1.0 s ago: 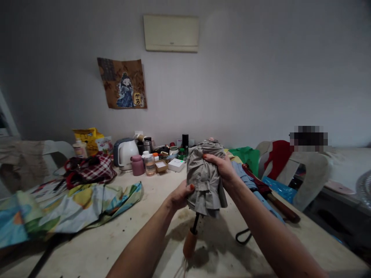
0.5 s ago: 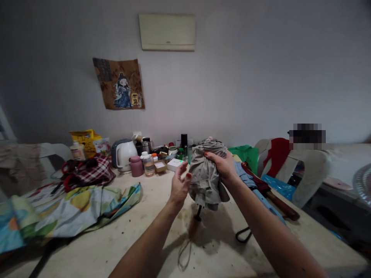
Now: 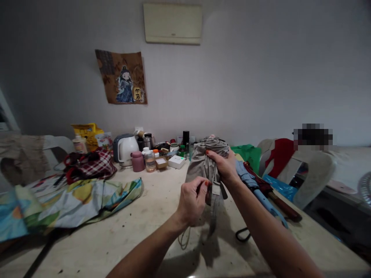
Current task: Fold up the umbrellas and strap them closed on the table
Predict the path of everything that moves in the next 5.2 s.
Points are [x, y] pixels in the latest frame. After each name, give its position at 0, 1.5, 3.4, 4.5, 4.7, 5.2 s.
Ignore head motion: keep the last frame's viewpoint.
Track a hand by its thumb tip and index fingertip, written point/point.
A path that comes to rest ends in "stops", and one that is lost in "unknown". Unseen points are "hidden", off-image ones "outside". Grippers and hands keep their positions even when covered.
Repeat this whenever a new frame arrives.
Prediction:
gray folding umbrella with wooden handle: [208, 176] [202, 179] [196, 176] [200, 180] [194, 174] [187, 168]
left hand: [207, 181]/[210, 185] [209, 201]/[209, 181] [204, 194]/[204, 176] [211, 194]/[209, 183] [205, 183]/[200, 175] [197, 179]/[189, 172]
right hand: [208, 150]/[213, 141] [202, 152]/[204, 146] [207, 169]/[201, 163] [209, 166]/[200, 164] [210, 172]/[214, 159] [208, 179]/[207, 179]

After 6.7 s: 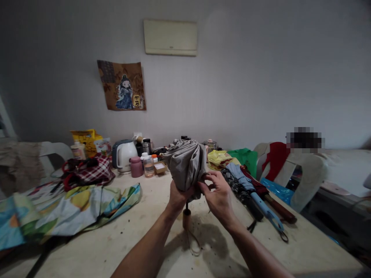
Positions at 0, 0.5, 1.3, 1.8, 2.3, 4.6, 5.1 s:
gray folding umbrella with wooden handle: [188, 172] [185, 172] [190, 174] [197, 188] [198, 181] [211, 181] [210, 194]
left hand: [196, 186]/[191, 177] [194, 183]/[187, 174] [200, 191]/[194, 183] [201, 192]/[203, 192] unknown
right hand: [201, 181]/[201, 179] [206, 182]/[209, 187] [192, 185]/[189, 189] [211, 179]/[196, 174] [190, 169]/[201, 151] [205, 179]/[207, 167] [206, 185]/[205, 173]

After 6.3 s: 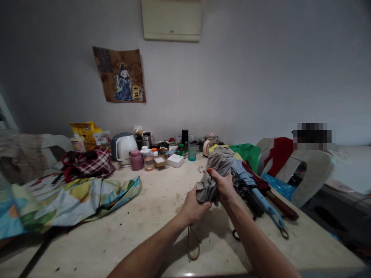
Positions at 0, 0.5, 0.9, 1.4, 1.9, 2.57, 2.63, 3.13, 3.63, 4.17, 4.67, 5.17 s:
gray folding umbrella with wooden handle: [212, 183] [214, 185] [204, 197] [211, 189] [209, 189] [211, 192] [211, 190] [211, 193] [217, 188] [214, 187] [214, 186] [219, 184]
left hand: [209, 204]/[208, 192] [195, 189]/[197, 178] [183, 181]/[185, 174] [202, 194]/[206, 199] [215, 210]/[211, 202] [213, 214]/[213, 201] [213, 211]/[211, 197] [211, 216]/[212, 207] [209, 191]/[204, 184] [201, 187]/[203, 186] [207, 194]/[209, 190] [193, 182]/[192, 183]

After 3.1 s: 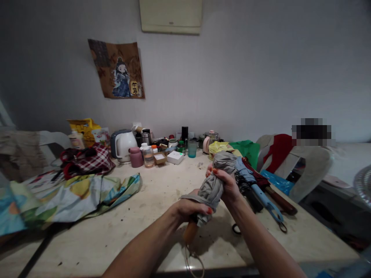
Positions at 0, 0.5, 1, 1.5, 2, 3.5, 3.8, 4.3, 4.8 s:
gray folding umbrella with wooden handle: [212, 189] [218, 184] [215, 183] [215, 182] [220, 180] [208, 183] [209, 185] [212, 195] [211, 190]
left hand: [211, 211]/[212, 203] [210, 187]/[205, 180] [202, 183]/[204, 182] [207, 190]/[210, 186] [194, 179]/[193, 179] [209, 204]/[209, 194] [212, 209]/[212, 194] [220, 225]/[220, 203] [215, 213]/[216, 198]

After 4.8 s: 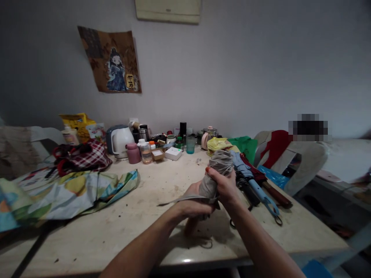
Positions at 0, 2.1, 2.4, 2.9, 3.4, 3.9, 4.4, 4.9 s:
gray folding umbrella with wooden handle: [210, 186] [208, 190] [200, 185] [195, 177] [191, 175] [201, 182] [208, 187] [206, 182]
left hand: [214, 209]/[215, 194] [204, 216]/[213, 210] [202, 202]/[204, 195] [202, 193]/[199, 186] [195, 192]/[197, 185] [202, 205]/[208, 196] [213, 212]/[212, 202] [209, 206]/[208, 200]

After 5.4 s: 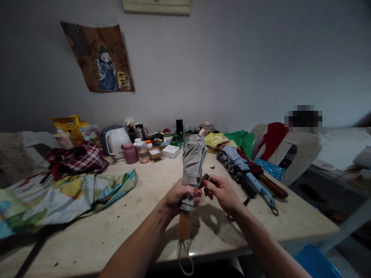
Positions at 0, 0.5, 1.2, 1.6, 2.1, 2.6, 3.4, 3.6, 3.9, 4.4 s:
gray folding umbrella with wooden handle: [191, 175] [190, 175] [187, 175] [180, 173] [194, 175] [186, 172] [191, 173] stops
left hand: [198, 194]/[202, 187] [195, 193]/[203, 179] [189, 193]/[204, 173] [177, 191]/[182, 192] [201, 191]/[199, 184] [191, 185]/[190, 182] [198, 189]/[196, 181] [196, 188]/[195, 180] [197, 188]/[196, 179] [198, 188]/[196, 177]
right hand: [201, 181]/[201, 187] [207, 182]/[204, 178] [208, 181]/[212, 189] [210, 173]/[211, 177] [207, 179]/[209, 190] [211, 174]/[211, 174] [200, 181]/[204, 189] [197, 183]/[199, 188] stops

